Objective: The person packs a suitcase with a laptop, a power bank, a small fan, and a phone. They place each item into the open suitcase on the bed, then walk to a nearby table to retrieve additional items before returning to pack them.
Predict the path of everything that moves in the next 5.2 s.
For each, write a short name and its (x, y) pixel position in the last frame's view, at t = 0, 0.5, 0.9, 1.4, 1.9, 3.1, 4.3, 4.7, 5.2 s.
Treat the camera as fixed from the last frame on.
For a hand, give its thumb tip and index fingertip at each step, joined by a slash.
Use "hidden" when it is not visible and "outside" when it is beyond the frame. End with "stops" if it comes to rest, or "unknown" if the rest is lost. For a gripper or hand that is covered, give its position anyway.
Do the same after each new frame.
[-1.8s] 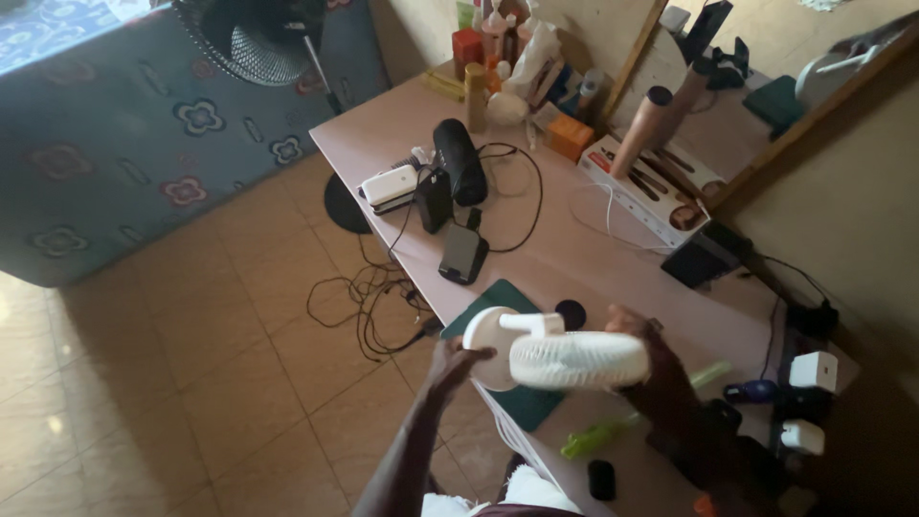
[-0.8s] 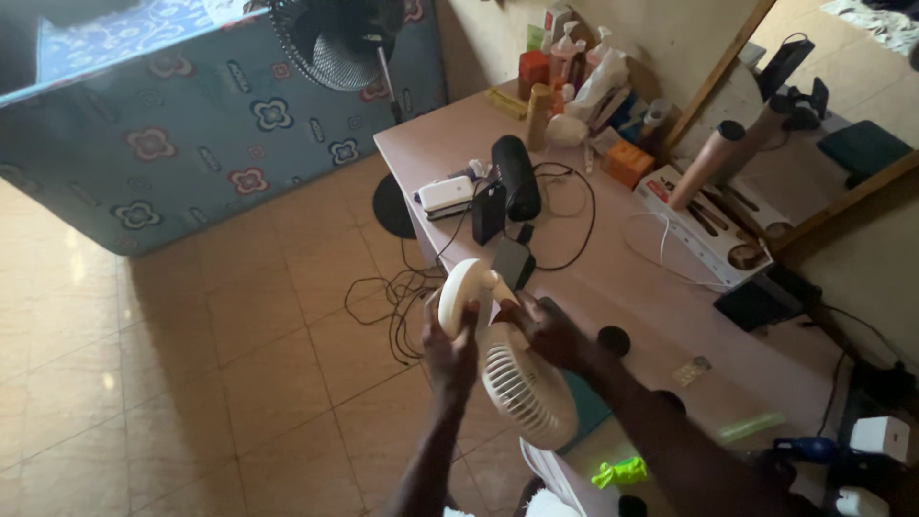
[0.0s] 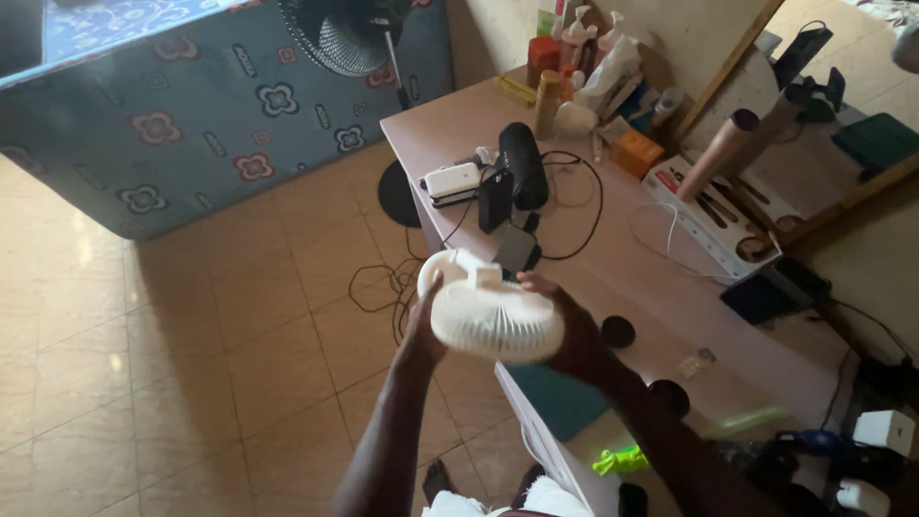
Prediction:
small white folding fan: (488, 309) (478, 323) (493, 323) (463, 304) (430, 323) (60, 324) outside outside outside
left hand: (434, 280)/(461, 284) (435, 279)/(449, 280) (424, 290)/(468, 294) (416, 316)/(449, 310) (340, 347)/(381, 322) (41, 374)/(35, 356) outside outside outside
right hand: (512, 358)/(526, 286) (514, 378)/(511, 332) (514, 315)/(515, 292) (548, 302)/(528, 280) (481, 299)/(449, 301) (52, 326)/(91, 283) outside outside outside

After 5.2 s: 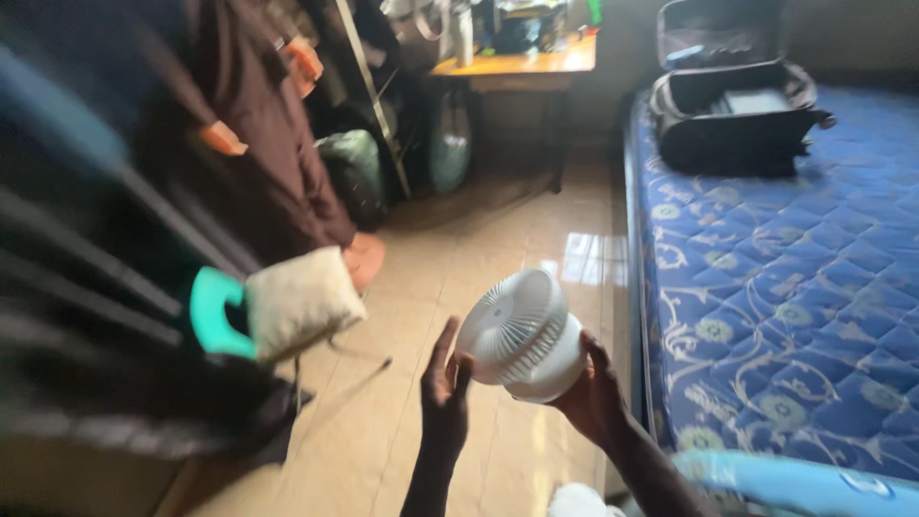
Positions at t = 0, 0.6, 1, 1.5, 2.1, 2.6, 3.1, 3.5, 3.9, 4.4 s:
small white folding fan: (520, 336) (511, 203) (555, 150) (621, 109) (714, 90) (784, 132) (779, 169) (778, 176) (778, 173) (776, 180)
left hand: (480, 361)/(457, 322) (473, 167)/(486, 180) (514, 97)/(525, 113) (601, 55)/(606, 69) (706, 28)/(706, 44) (785, 66)/(778, 85) (778, 128)/(781, 119) (782, 133)/(791, 129) (779, 135)/(798, 127) (779, 135)/(798, 125)
right hand: (591, 334)/(547, 329) (568, 162)/(548, 171) (587, 114)/(583, 122) (647, 59)/(639, 75) (724, 38)/(723, 55) (807, 82)/(802, 98) (809, 130)/(809, 145) (800, 145)/(797, 159) (800, 135)/(803, 154) (799, 152)/(792, 176)

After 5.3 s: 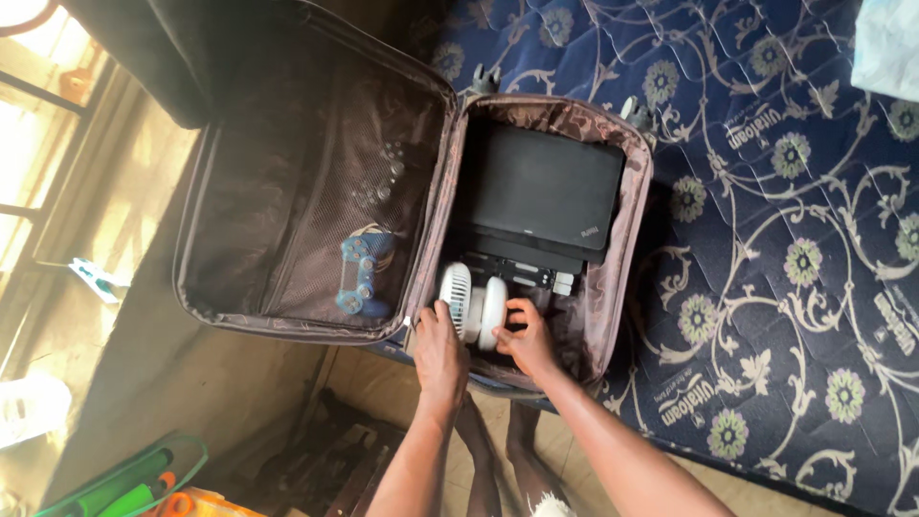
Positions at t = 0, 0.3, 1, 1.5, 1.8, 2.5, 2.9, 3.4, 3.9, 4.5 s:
left hand: (451, 338)/(445, 309) (454, 335)/(435, 302) (468, 428)/(432, 381) (605, 513)/(602, 453) outside outside outside outside outside outside
right hand: (496, 332)/(508, 308) (492, 328)/(505, 298) (539, 360)/(541, 330) outside/(819, 501) outside outside outside outside outside outside

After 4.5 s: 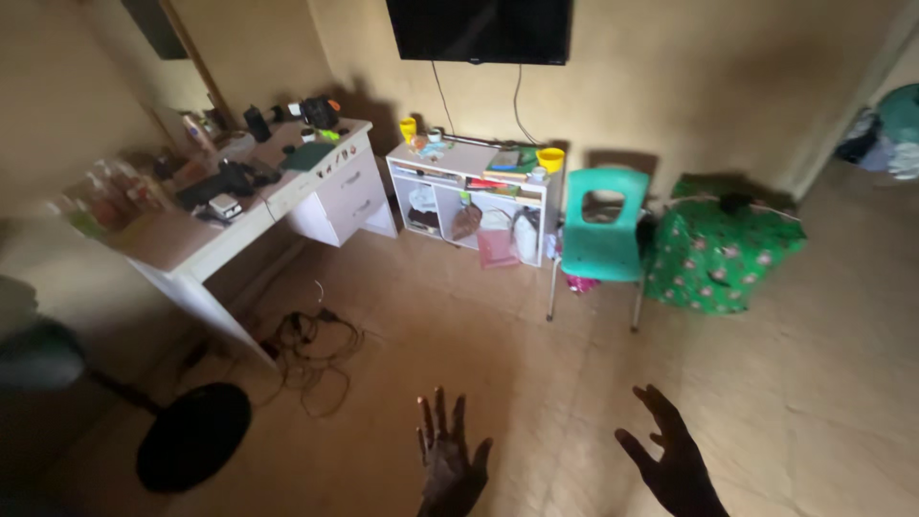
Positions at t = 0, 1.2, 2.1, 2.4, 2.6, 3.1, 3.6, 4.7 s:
black phone with cracked screen: (317, 113) (317, 113) (317, 113) (317, 113) (317, 113) (317, 113) (310, 102) (323, 166)
left hand: (489, 444)/(459, 397) (426, 208)/(403, 191) (349, 160)/(314, 152) (333, 125)/(303, 114) (329, 106)/(299, 94) (322, 106)/(299, 105) (322, 105)/(296, 107) (315, 130)/(316, 146)
right hand: (621, 437)/(644, 391) (485, 194)/(487, 175) (375, 107)/(371, 95) (361, 96)/(357, 84) (351, 89)/(348, 79) (325, 94)/(299, 80) (314, 85)/(291, 77) (310, 124)/(307, 142)

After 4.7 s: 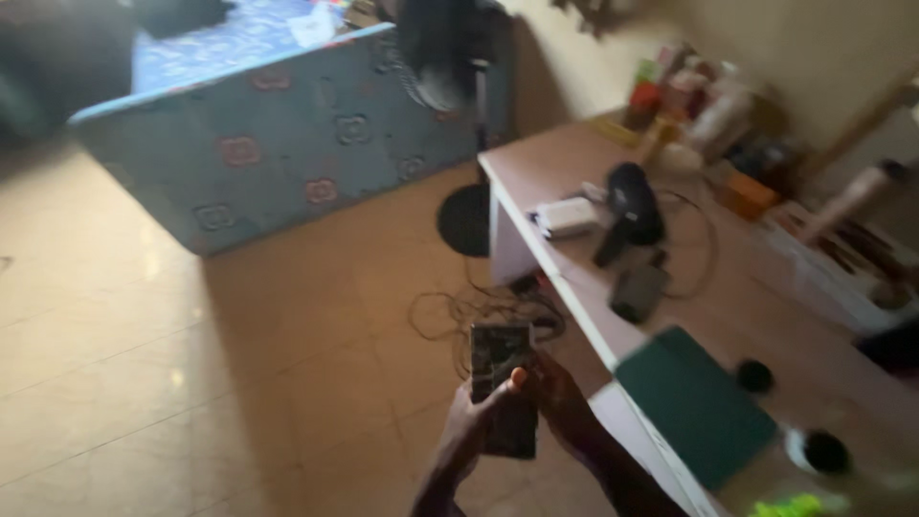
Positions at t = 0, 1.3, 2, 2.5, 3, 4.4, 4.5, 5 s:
black phone with cracked screen: (504, 389) (144, 289) outside outside outside outside outside outside
left hand: (515, 384)/(515, 381) (163, 289)/(167, 277) outside outside outside outside outside outside
right hand: (522, 375)/(512, 362) (95, 252)/(99, 263) outside outside outside outside outside outside

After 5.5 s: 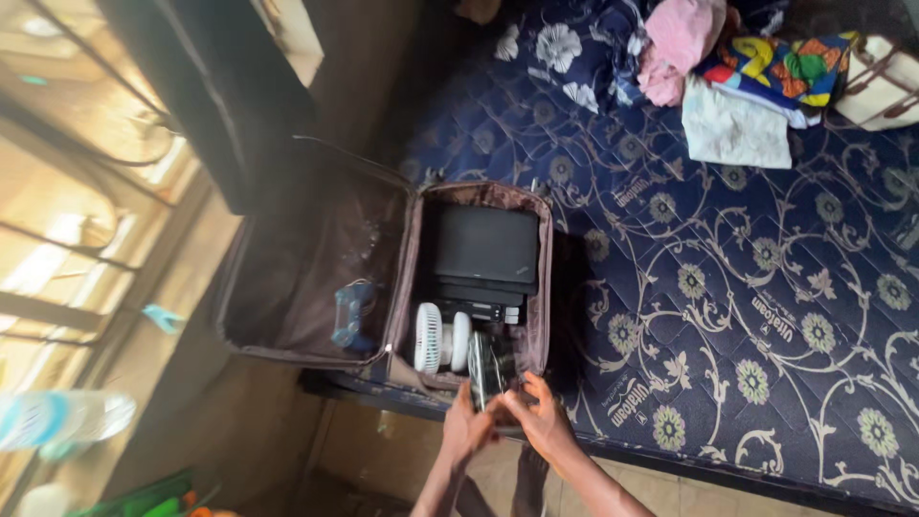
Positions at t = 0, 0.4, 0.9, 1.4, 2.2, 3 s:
black phone with cracked screen: (488, 372) (516, 326) (535, 321) (545, 327) (537, 322) (544, 366)
left hand: (505, 399)/(487, 389) (519, 332)/(513, 350) (534, 341)/(532, 338) (542, 349)/(522, 358) (529, 351)/(524, 349) (503, 388)/(497, 344)
right hand: (509, 397)/(529, 374) (535, 347)/(544, 337) (535, 343)/(543, 335) (534, 329)/(551, 326) (528, 329)/(535, 331) (585, 383)/(594, 354)

